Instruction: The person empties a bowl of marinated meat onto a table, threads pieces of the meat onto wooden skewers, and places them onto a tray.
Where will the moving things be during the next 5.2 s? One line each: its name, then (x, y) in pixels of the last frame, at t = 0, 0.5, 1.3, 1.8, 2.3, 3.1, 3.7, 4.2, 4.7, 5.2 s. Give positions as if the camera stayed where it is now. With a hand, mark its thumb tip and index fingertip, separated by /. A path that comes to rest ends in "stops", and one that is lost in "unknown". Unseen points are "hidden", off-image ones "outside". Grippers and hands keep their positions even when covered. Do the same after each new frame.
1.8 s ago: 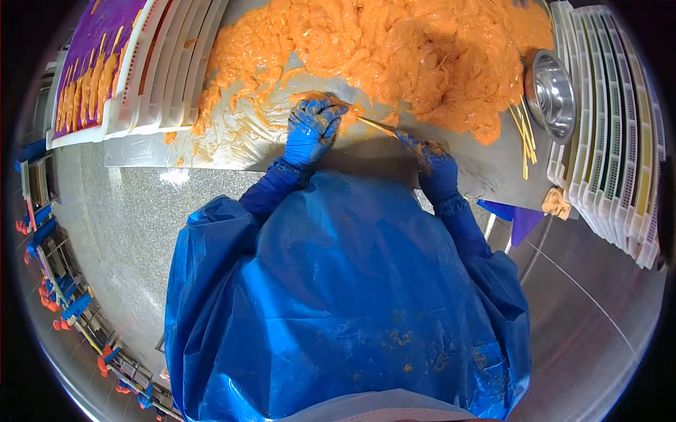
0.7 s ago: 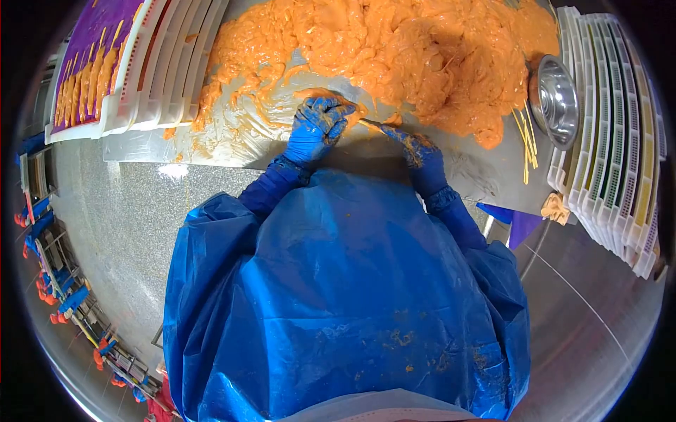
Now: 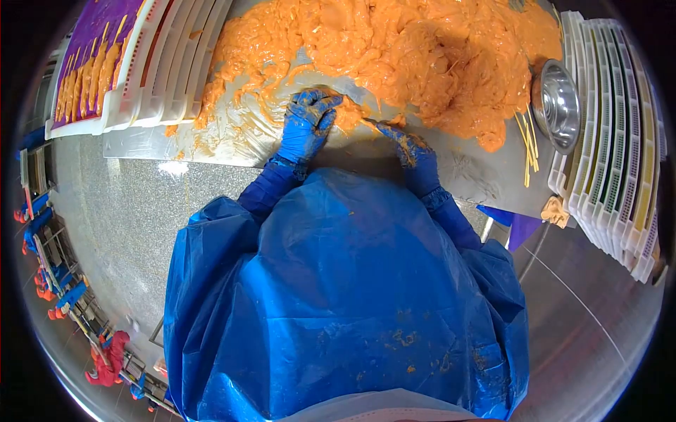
wooden skewer: (365, 120) (362, 118) (362, 123) (357, 125) (365, 128) outside outside outside outside outside
piece of marinated meat: (345, 112) (344, 111) (346, 114) (345, 115) (340, 102) outside stops
wooden skewer: (525, 137) (525, 137) (525, 137) (525, 137) (525, 137) (525, 137) (493, 122) (418, 113) (391, 120) (384, 108)
piece of marinated meat: hidden hidden hidden hidden hidden hidden (368, 98) (349, 123) (339, 112) (339, 112)
left hand: (331, 113)/(339, 100) (335, 113)/(339, 95) (344, 126)/(342, 89) (353, 141)/(350, 94) (348, 160)/(359, 122) (385, 98)/(402, 74) (363, 105)/(369, 88) (326, 130)/(330, 103) (320, 30)/(324, 20) outside
right hand: (397, 145)/(392, 134) (394, 147)/(379, 128) (387, 150)/(380, 132) (371, 144)/(364, 128) (373, 134)/(370, 137) (490, 101)/(496, 91) (493, 136)/(494, 128) (427, 141)/(428, 131) (409, 142)/(409, 129) (408, 135)/(407, 118)

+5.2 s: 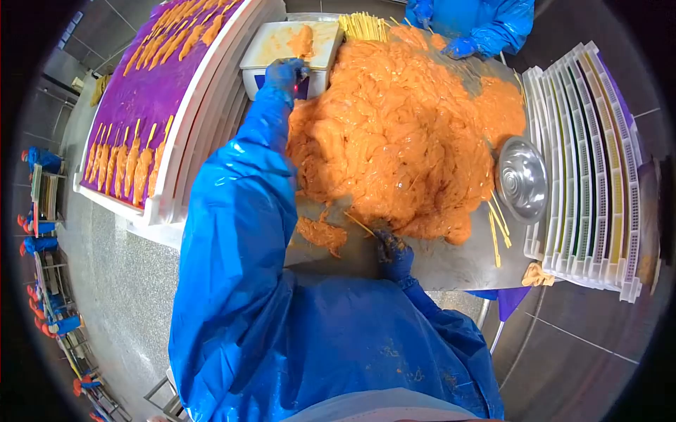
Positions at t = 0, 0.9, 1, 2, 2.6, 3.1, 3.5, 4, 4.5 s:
wooden skewer: (301, 55) (307, 269) (301, 262) (299, 264) (301, 262) (296, 262) (299, 261) (300, 263) (293, 264)
piece of marinated meat: (302, 41) (320, 274) (328, 273) (327, 273) (317, 265) (324, 269) (327, 268) (315, 266) (312, 265)
wooden skewer: (360, 225) (361, 230) (334, 250) (323, 258) (351, 266) (342, 271) (343, 270) (385, 246) (385, 234)
left hand: (300, 61)/(299, 62) (299, 270)/(303, 260) (316, 279)/(321, 269) (313, 274)/(319, 267) (286, 263)/(288, 254) (318, 274)/(328, 268) (321, 271)/(330, 265) (292, 258)/(295, 250) (274, 269)/(275, 261)
right hand: (381, 245)/(378, 232) (384, 255)/(384, 243) (362, 268)/(354, 257) (353, 265)/(344, 255) (385, 274)/(383, 263) (372, 277)/(352, 273) (364, 276)/(350, 273) (410, 263)/(403, 251) (407, 255)/(403, 247)

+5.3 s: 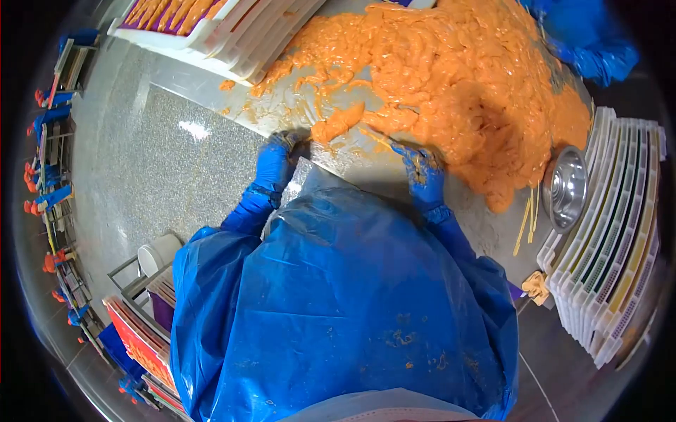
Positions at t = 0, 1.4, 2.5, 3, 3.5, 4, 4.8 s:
wooden skewer: (320, 134) (300, 122) (306, 116) (306, 124) (288, 130) outside hidden
piece of marinated meat: (338, 123) (330, 125) (324, 125) (325, 129) (315, 127) outside hidden
wooden skewer: (378, 137) (322, 83) (354, 78) (353, 74) (370, 83) (352, 101) (419, 166)
piece of marinated meat: (391, 119) hidden hidden hidden hidden hidden (405, 121)
left hand: (302, 148)/(303, 136) (322, 140)/(325, 119) (293, 113)/(300, 103) (290, 121)/(299, 111) (271, 130)/(271, 128) outside (386, 116)/(398, 114)
right hand: (409, 160)/(399, 147) (351, 93)/(334, 89) (383, 107)/(370, 99) (377, 104)/(370, 96) (395, 102)/(390, 91) (376, 126)/(371, 113) (437, 199)/(436, 183)

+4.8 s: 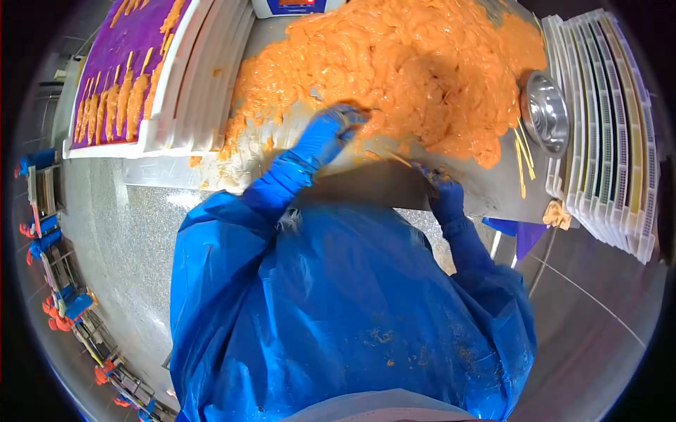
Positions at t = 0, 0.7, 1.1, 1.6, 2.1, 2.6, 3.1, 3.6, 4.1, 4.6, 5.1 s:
wooden skewer: (400, 159) (394, 140) (331, 132) (342, 117) (424, 130) (408, 145) (435, 139) (372, 162) (367, 162) (364, 160) (357, 157)
piece of marinated meat: (369, 126) (333, 142) (330, 139) (338, 136) (329, 141) (332, 150) (343, 152) (346, 155) (345, 156) (339, 159) (338, 157)
left hand: (349, 129)/(360, 123) (325, 163)/(336, 155) (331, 159)/(339, 146) (332, 157)/(337, 143) (315, 143)/(323, 127) (306, 142)/(307, 128) (336, 155)/(346, 142) (338, 157)/(349, 145) (342, 160)/(350, 148) (328, 161)/(332, 146) (328, 162)/(335, 148)
right hand: (429, 182)/(422, 168) (415, 163)/(414, 151) (370, 148)/(347, 137) (372, 132)/(354, 122) (442, 164)/(436, 151) (427, 171)/(423, 163) (436, 166)/(435, 152) (404, 183)/(397, 175) (396, 180)/(390, 171) (390, 172)/(382, 164) (387, 163)/(376, 158)

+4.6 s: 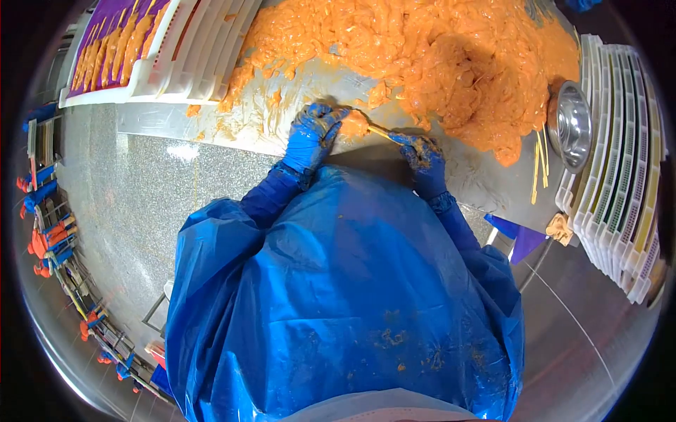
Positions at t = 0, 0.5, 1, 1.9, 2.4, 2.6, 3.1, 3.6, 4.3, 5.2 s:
wooden skewer: (378, 131) (373, 127) (368, 127) (361, 122) (363, 124) (363, 122) (361, 119) hidden hidden outside
piece of marinated meat: (352, 124) (351, 123) (346, 123) (340, 119) (346, 120) (345, 119) (346, 118) (339, 110) (345, 108) outside
left hand: (338, 126)/(346, 109) (338, 127)/(349, 112) (327, 120)/(333, 104) (325, 115)/(327, 100) (329, 117)/(336, 106) (320, 113)/(326, 101) (322, 113)/(326, 104) (378, 147)/(379, 102) (375, 160)/(394, 129) (200, 153)/(208, 132)
right hand: (405, 148)/(398, 138) (404, 138)/(392, 131) (393, 138)/(383, 129) (380, 132)/(371, 123) (379, 127)/(377, 119) (382, 127)/(378, 121) (377, 120)/(374, 116) (376, 124)/(380, 113) (390, 129)/(391, 125) outside

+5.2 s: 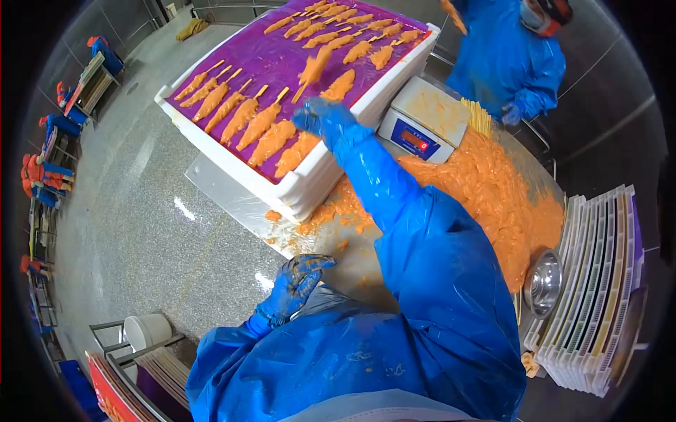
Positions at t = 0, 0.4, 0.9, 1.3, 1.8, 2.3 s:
left hand: (321, 273)/(331, 262) (292, 118)/(300, 103) (319, 77)/(316, 63) (321, 67)/(313, 63) (326, 62)/(317, 61) (326, 62)/(322, 58)
right hand: (313, 99)/(307, 99) (387, 225)/(374, 220) (455, 304)/(448, 296) (448, 289)/(439, 282) (442, 281)/(434, 275) (440, 280)/(431, 275)

